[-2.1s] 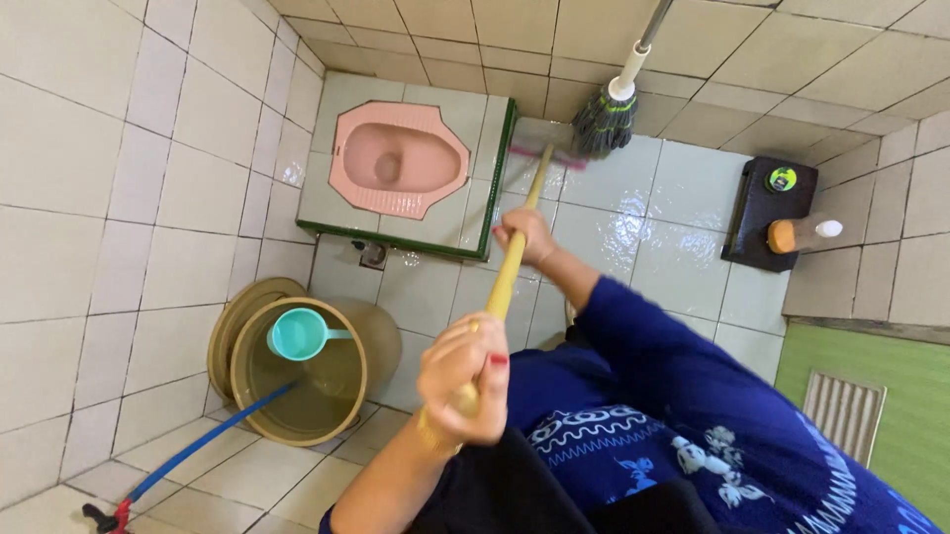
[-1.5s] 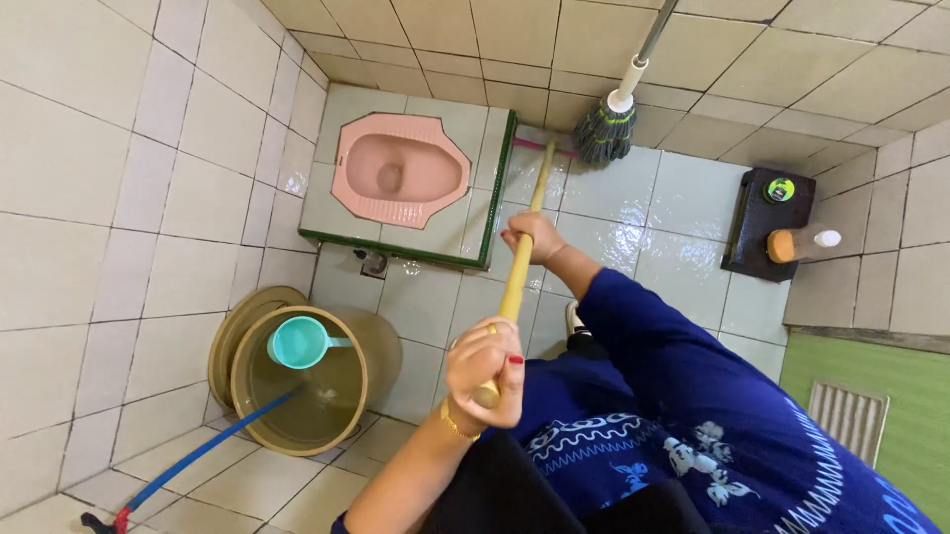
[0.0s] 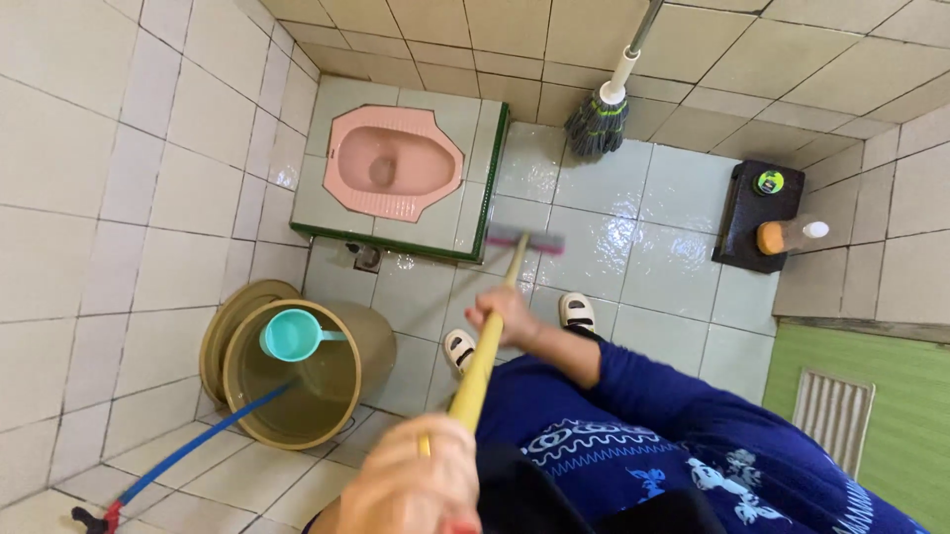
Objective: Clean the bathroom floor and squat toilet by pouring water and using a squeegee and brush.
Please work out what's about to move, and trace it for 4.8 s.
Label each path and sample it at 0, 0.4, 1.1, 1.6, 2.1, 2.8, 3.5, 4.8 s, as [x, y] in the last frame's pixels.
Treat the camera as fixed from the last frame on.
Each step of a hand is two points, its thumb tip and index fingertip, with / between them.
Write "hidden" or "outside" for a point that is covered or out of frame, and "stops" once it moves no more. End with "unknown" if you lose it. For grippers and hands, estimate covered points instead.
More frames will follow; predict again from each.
floor brush with long yellow handle: [512, 274] [530, 211] [533, 207] [534, 235] [519, 261] [519, 254] stops
left hand: [469, 495]/[460, 513] [482, 370]/[472, 408] [482, 360]/[477, 397] [505, 418]/[496, 436] [478, 485]/[463, 484] [453, 429]/[440, 453] [461, 447]/[458, 465] [496, 449]/[483, 471]
right hand: [470, 302]/[490, 315] [491, 245]/[505, 259] [489, 235]/[505, 249] [493, 264]/[510, 277] [471, 297]/[492, 308] [472, 286]/[491, 298] [475, 284]/[494, 296] [486, 277]/[501, 291]

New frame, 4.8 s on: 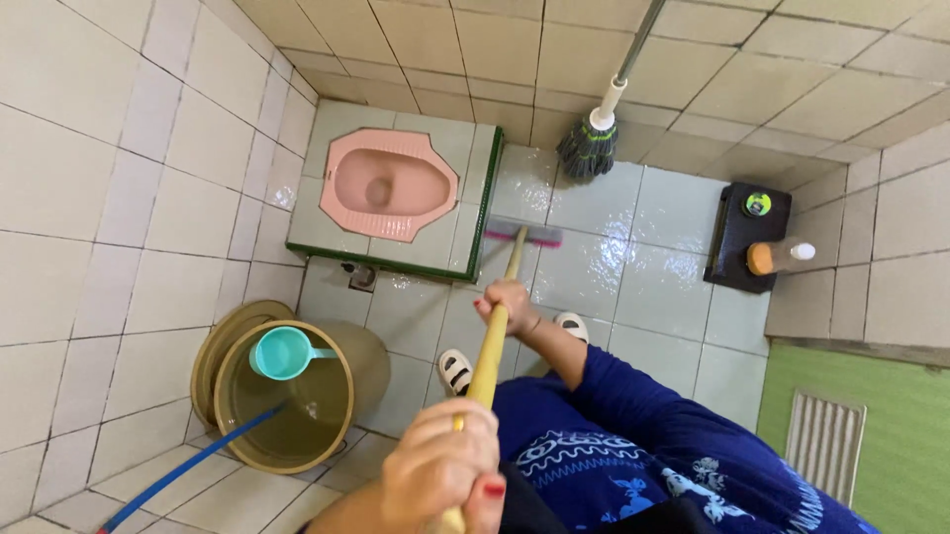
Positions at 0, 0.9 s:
floor brush with long yellow handle: [514, 267] [513, 330]
left hand: [494, 469]/[480, 491] [527, 464]/[516, 456]

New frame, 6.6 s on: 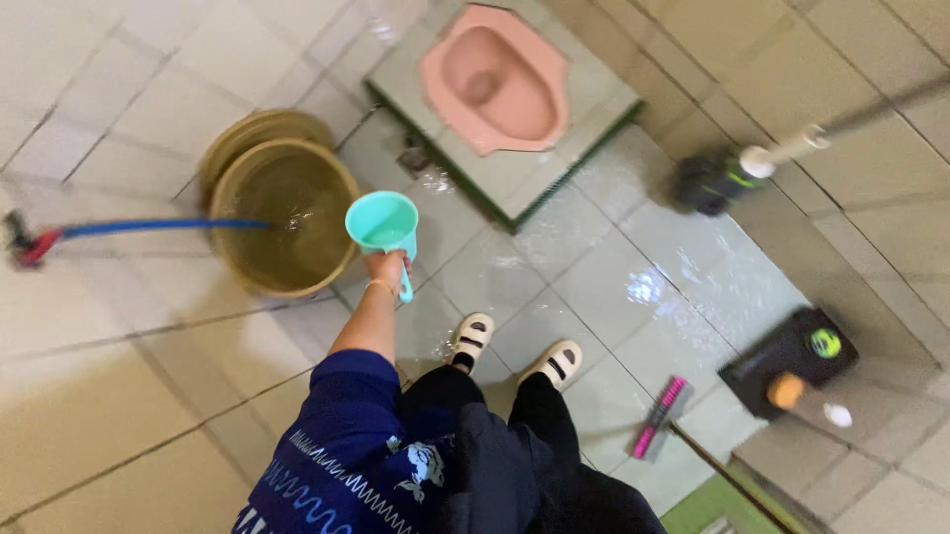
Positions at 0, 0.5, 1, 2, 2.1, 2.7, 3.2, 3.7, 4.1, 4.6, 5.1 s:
floor brush with long yellow handle: hidden hidden [592, 371] [660, 311] [651, 300] [664, 248] [595, 162] [489, 266] [563, 369] [654, 307] [596, 189]
turquoise plastic water dipper: [383, 225] [300, 196] stops
left hand: [405, 251]/[405, 256] [398, 261]/[386, 249] outside [525, 408]/[493, 426] [528, 415]/[489, 427] [505, 297]/[476, 323] [439, 242]/[421, 287] [190, 518]/outside outside/[227, 526] [491, 291]/[456, 319] [445, 276]/[437, 320]

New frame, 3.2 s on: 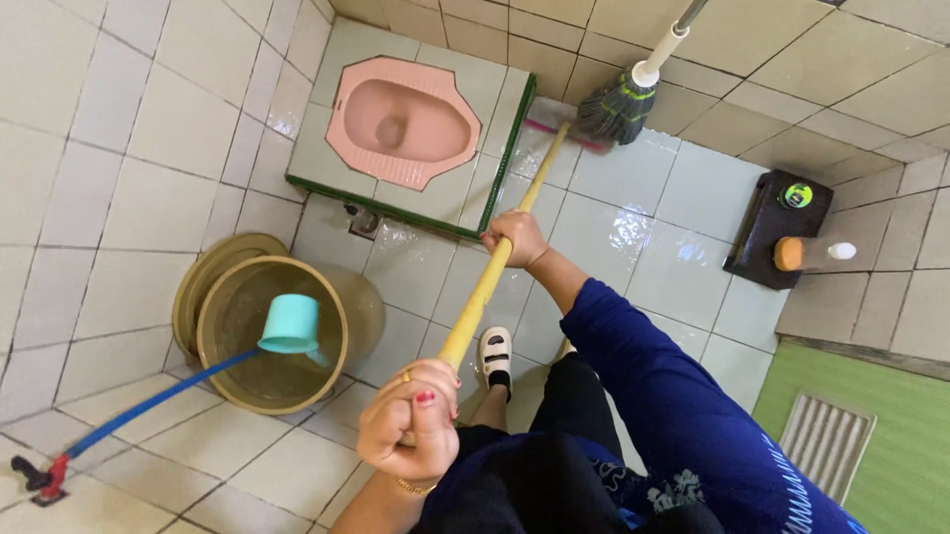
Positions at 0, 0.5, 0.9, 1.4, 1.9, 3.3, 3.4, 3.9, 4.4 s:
floor brush with long yellow handle: [530, 197] [482, 363] [597, 412] [654, 291] [544, 218] [614, 389] [604, 423] [630, 392] [682, 369]
left hand: [423, 397]/[430, 437] outside outside [492, 405]/[477, 434] [444, 422]/[460, 454] outside outside outside outside
right hand: [484, 236]/[498, 244] [448, 346]/[470, 358] [536, 378]/[546, 400] [580, 289]/[596, 301] [495, 250]/[515, 251] [551, 353]/[573, 368] [543, 379]/[567, 397] [561, 343]/[574, 363] [587, 324]/[605, 340]

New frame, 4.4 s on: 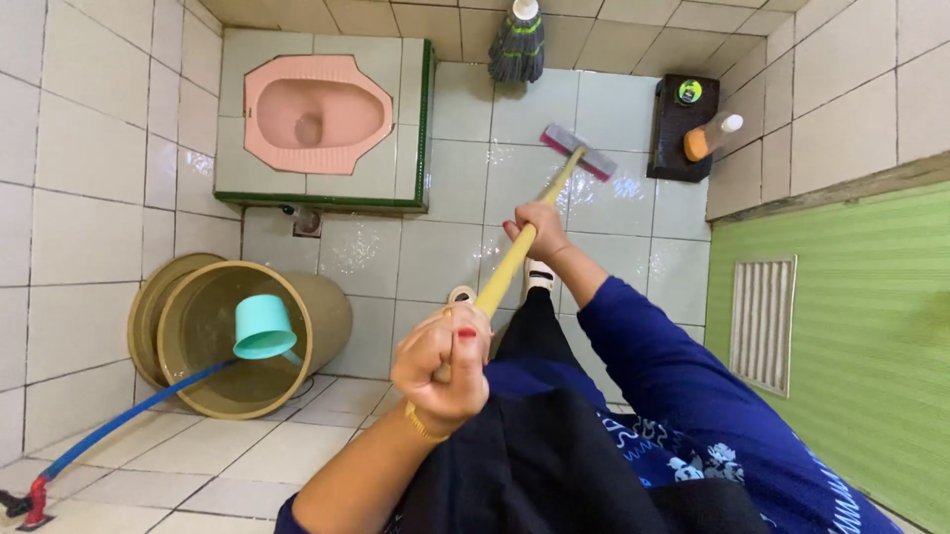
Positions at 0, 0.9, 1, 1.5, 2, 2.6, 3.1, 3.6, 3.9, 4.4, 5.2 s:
floor brush with long yellow handle: [552, 191] [641, 194] [681, 190] [738, 268] [774, 268] [778, 247] [776, 242] [734, 236] [685, 275] [573, 220] [550, 255]
left hand: [469, 332]/[454, 381] [708, 328]/[667, 330] [765, 351]/[727, 319] [733, 364]/[767, 320] [789, 339]/[755, 339] [773, 309]/[747, 315] [776, 305]/[750, 310] [740, 290]/[719, 301] [713, 337]/[687, 351] [605, 265]/[590, 281] [625, 294]/[611, 310]
right hand: [504, 227]/[524, 235] [616, 283]/[637, 236] [710, 340]/[671, 264] [785, 385]/[776, 403] [918, 457]/[897, 471] [878, 411]/[862, 423] [861, 395]/[848, 417] [799, 390]/[792, 404] [805, 494]/[807, 499] [598, 370]/[617, 374] [627, 425]/[656, 426]

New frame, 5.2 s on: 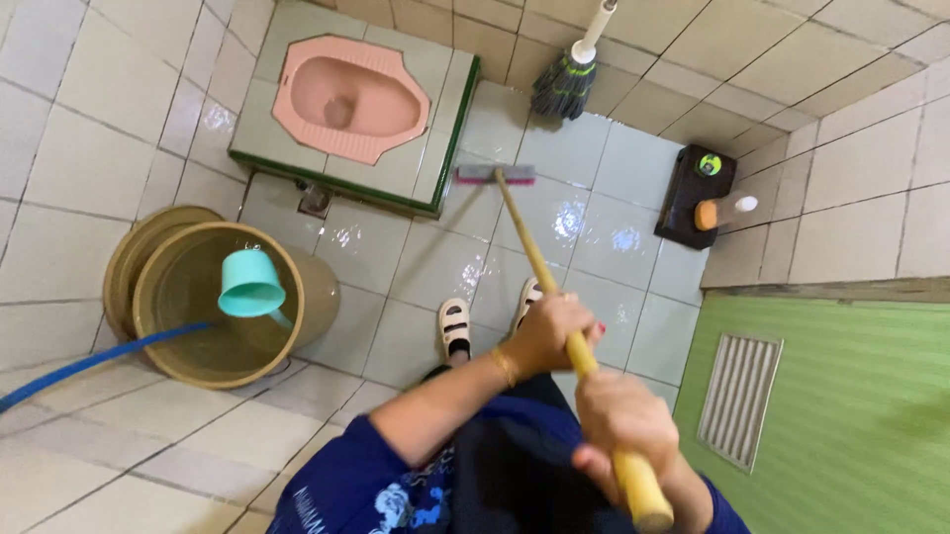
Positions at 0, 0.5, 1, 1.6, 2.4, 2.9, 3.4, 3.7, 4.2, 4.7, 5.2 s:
floor brush with long yellow handle: [536, 260] [527, 261] [529, 194] [511, 296] [529, 198] [523, 299] [590, 238] [565, 197] [500, 217] [478, 305] [501, 246]
left hand: [596, 319]/[580, 331] [584, 315]/[568, 327] [566, 242]/[551, 249] [574, 352]/[556, 367] [575, 238]/[561, 247] [604, 366]/[585, 379] [642, 299]/[624, 303] [601, 251]/[586, 257] [539, 264]/[526, 275] [549, 354]/[528, 370] [549, 287]/[535, 300]
right hand: [567, 438]/[595, 446] [551, 430]/[581, 441] [520, 307]/[544, 319] [546, 498]/[575, 488] [532, 301]/[557, 318] [589, 515]/[608, 517] [608, 352]/[614, 374] [546, 291]/[562, 308] [476, 335]/[498, 350] [494, 511]/[527, 506] [487, 379]/[512, 394]

